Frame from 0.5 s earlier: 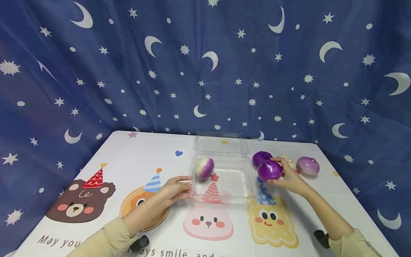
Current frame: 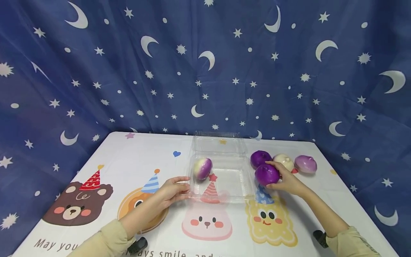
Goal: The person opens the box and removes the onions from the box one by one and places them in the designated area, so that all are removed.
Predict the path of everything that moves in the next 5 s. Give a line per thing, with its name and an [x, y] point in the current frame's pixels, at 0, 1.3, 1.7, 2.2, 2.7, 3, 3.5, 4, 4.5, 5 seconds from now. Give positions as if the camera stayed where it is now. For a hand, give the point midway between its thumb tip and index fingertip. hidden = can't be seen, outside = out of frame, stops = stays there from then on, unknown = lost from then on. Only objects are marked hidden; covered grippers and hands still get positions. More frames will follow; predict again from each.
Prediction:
right hand: [266, 173] [265, 180] [266, 180] [266, 176] [266, 170] [261, 166] [248, 163] [231, 161] [216, 162] [209, 160]

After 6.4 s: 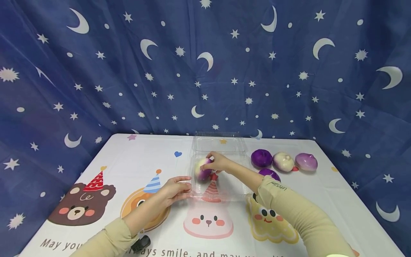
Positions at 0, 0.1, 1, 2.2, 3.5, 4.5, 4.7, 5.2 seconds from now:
white and purple onion: [204, 169] [204, 169] [210, 168] [237, 163] [275, 159] [286, 163] [288, 165] [293, 172]
right hand: [204, 164] [204, 164] [210, 164] [237, 160] [277, 160] [287, 162] [289, 166] [294, 172]

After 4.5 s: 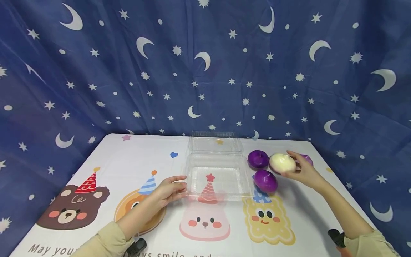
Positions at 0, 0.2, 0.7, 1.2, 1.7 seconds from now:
white and purple onion: [283, 164] [285, 166] [290, 173] [290, 179] [289, 181]
right hand: [284, 163] [286, 167] [291, 173] [290, 179] [288, 180]

